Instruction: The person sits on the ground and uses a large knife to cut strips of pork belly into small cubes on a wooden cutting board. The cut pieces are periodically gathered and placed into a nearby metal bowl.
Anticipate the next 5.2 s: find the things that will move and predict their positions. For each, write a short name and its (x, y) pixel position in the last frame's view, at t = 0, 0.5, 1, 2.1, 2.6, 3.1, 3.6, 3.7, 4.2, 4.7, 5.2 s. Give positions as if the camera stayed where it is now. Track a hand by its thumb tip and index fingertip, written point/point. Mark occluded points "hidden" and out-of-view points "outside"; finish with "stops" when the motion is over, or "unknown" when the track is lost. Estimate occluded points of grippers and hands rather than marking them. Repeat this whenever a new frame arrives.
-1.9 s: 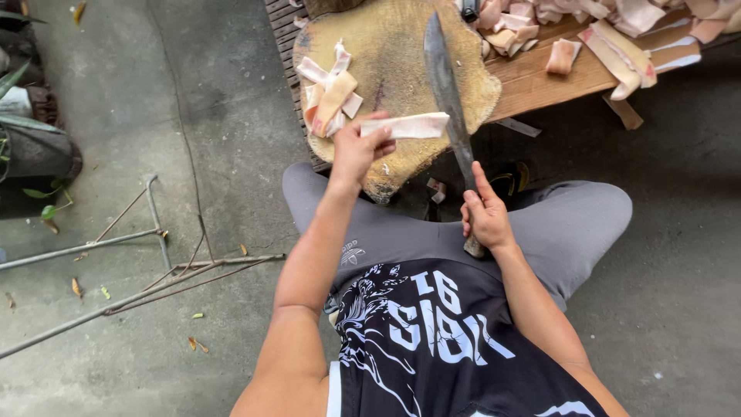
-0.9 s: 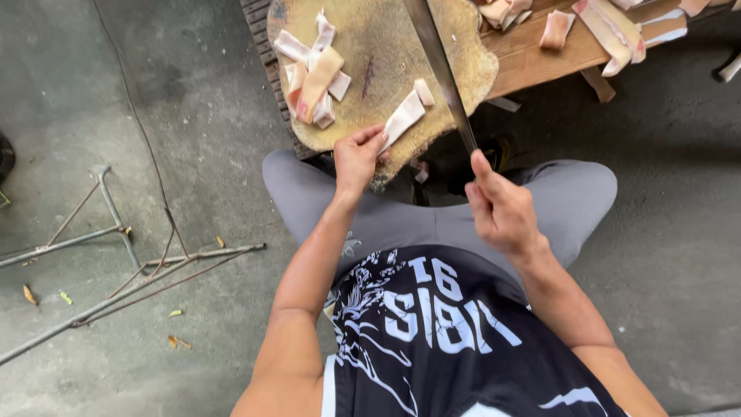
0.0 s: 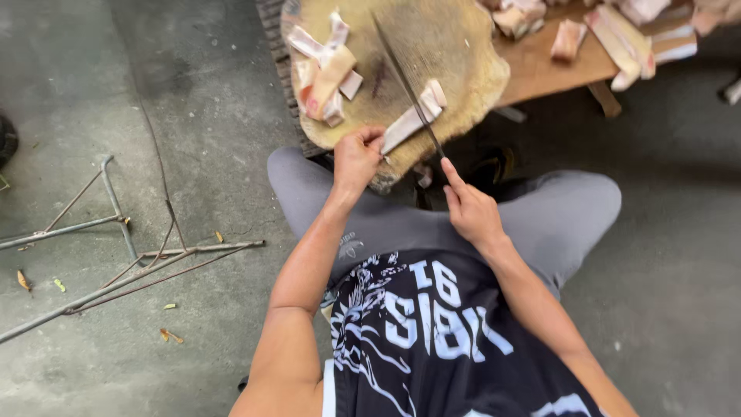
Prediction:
large knife: (417, 107) (407, 101) (422, 97) (509, 111) (503, 105) (484, 106) (485, 109) (485, 107) (486, 112) (482, 110) (480, 106)
white pork strip: (405, 125) (402, 130) (402, 124) (421, 106) (407, 105) hidden hidden hidden hidden hidden hidden
tan pork strip with red mark: (330, 80) (330, 80) (330, 80) (330, 80) (330, 80) (330, 80) (330, 80) (330, 80) (330, 80) (330, 80) (356, 93)
left hand: (383, 140)/(384, 133) (384, 137)/(386, 130) (382, 132)/(385, 125) (431, 114)/(402, 85) (411, 115)/(409, 96) outside (403, 163)/(424, 141) (410, 152)/(412, 146) (392, 145)/(396, 134) outside (363, 107)/(366, 84)
right hand: (449, 192)/(449, 161) (446, 199)/(445, 170) (453, 208)/(459, 179) (497, 201)/(521, 167) (496, 200)/(514, 167) (491, 193)/(502, 158) stops

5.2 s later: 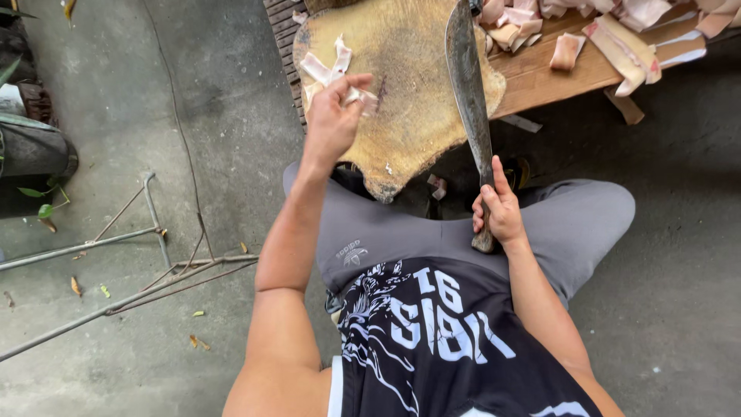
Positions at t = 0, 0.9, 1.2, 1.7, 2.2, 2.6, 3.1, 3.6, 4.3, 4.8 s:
large knife: (472, 107) (420, 100) (438, 88) (420, 93) (408, 106) (418, 92) (420, 90) (401, 90) (432, 91) (488, 102)
tan pork strip with red mark: (357, 97) (411, 132) (411, 142) (403, 135) (405, 136) (408, 139) (406, 136) (398, 136) (410, 127) (422, 107)
left hand: (359, 106)/(362, 86) (382, 147)/(383, 141) (384, 145)/(387, 139) (382, 149)/(387, 141) (387, 143)/(389, 133) (388, 141)/(389, 136) (387, 144)/(385, 139) (387, 136)/(383, 132) (393, 127)/(387, 112) (431, 105)/(427, 96)
right hand: (485, 190)/(496, 158) (449, 188)/(446, 157) (466, 195)/(471, 161) (453, 185)/(453, 153) (440, 189)/(441, 155) (450, 200)/(456, 177) (450, 192)/(454, 159) (439, 193)/(439, 158) (455, 191)/(461, 156) (482, 191)/(496, 160)

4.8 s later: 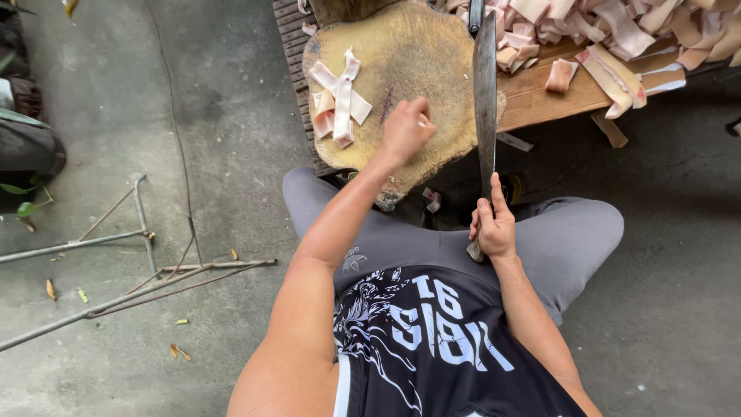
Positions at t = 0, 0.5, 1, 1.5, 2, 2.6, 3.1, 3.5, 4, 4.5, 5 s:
large knife: (486, 118) (473, 117) (470, 110) (464, 118) (442, 92) (445, 111) (445, 93) (419, 116) (427, 109) (433, 109) (419, 106)
long thin pork strip: (344, 98) (344, 98) (342, 110) (414, 123) (405, 130) (400, 125) (407, 142) (403, 141) (396, 145) (397, 150) (396, 139)
left hand: (432, 119)/(428, 110) outside (364, 79)/(353, 79) (385, 118)/(387, 117) (369, 146)/(371, 147) (394, 124)/(395, 122) (377, 144)/(378, 143) (373, 149)/(373, 146) (373, 149)/(374, 148) (380, 149)/(381, 148) (383, 146)/(383, 146)
right hand: (480, 203)/(494, 174) (476, 201)/(488, 170) (473, 197)/(487, 166) (470, 201)/(482, 169) (465, 196)/(472, 166) (465, 181)/(469, 150) (473, 193)/(478, 156) (454, 197)/(449, 167) (455, 214)/(461, 185) (453, 204)/(458, 174) (443, 195)/(446, 167)

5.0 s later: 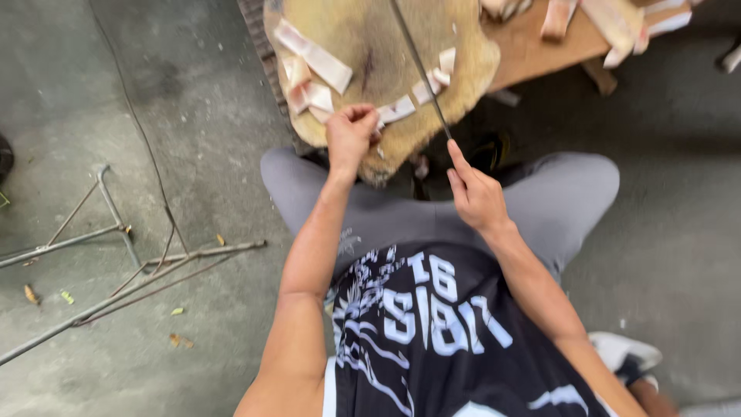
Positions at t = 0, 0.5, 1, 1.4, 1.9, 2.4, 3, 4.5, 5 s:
large knife: (421, 72) (406, 99) (391, 91) (477, 87) (523, 72) (466, 93) (467, 91) (425, 88) (409, 93)
long thin pork strip: (395, 111) (402, 110) (397, 112) (419, 93) (435, 75) hidden hidden hidden hidden
flat pale pork strip: (314, 56) (314, 56) (314, 56) (314, 56) (314, 56) (314, 56) (381, 68) (411, 118) (409, 121)
left hand: (380, 119)/(380, 118) (388, 117)/(383, 108) (384, 125)/(376, 114) (410, 98)/(386, 80) (441, 74)/(439, 62) outside (365, 60)/(367, 54) (376, 134)/(378, 127) (381, 139)/(384, 129)
right hand: (450, 173)/(453, 141) (440, 188)/(440, 156) (435, 199)/(435, 167) (479, 186)/(495, 150) (503, 179)/(524, 147) (480, 181)/(490, 147) (484, 171)/(489, 137) (456, 175)/(456, 142) (450, 180)/(444, 150)

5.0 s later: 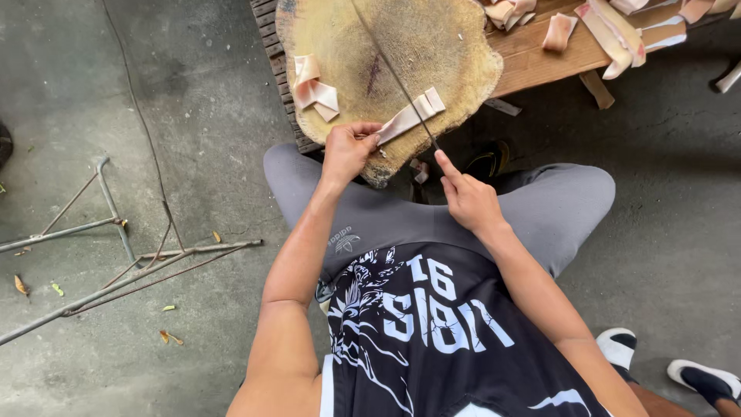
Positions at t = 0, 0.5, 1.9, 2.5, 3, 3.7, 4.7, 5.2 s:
large knife: (405, 93) (421, 77) (384, 103) (503, 77) (485, 75) (491, 84) (434, 60) (427, 71)
flat pale pork strip: (405, 119) (411, 111) (403, 117) (420, 91) hidden hidden hidden hidden
pinkish pork strip: (306, 80) (306, 80) (306, 80) (306, 80) (306, 80) (338, 63) (407, 117) (406, 119)
left hand: (376, 137)/(379, 128) (382, 127)/(382, 118) (381, 124)/(380, 119) (433, 106)/(432, 89) outside (322, 62)/(327, 56) (376, 134)/(376, 132) (374, 135)/(374, 128)
right hand: (444, 180)/(439, 149) (456, 190)/(465, 164) (421, 188)/(417, 156) (488, 176)/(509, 142) (486, 176)/(498, 143) (489, 172)/(505, 139) (466, 179)/(474, 148) (456, 170)/(460, 137)

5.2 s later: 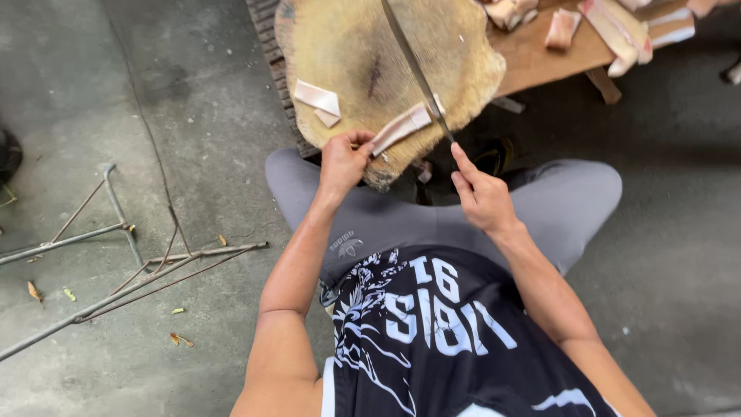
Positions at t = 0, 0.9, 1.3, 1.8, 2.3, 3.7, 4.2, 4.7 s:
large knife: (421, 79) (412, 81) (405, 68) (400, 98) (383, 102) (501, 81) (465, 103) (464, 98)
pinkish pork strip: (403, 126) (402, 120) (404, 117) (408, 122) (409, 114) (415, 91) hidden hidden
left hand: (372, 143)/(372, 136) (370, 134)/(371, 125) (370, 135)/(373, 125) (378, 135)/(379, 126) (376, 130)/(378, 121) (418, 96)/(414, 85) (309, 1)/outside (329, 116)/(311, 90)
right hand: (454, 176)/(456, 143) (453, 193)/(458, 166) (450, 179)/(451, 145) (438, 182)/(435, 150) (425, 186)/(418, 156) (491, 183)/(507, 149) (477, 183)/(486, 150) (477, 179)/(487, 145)

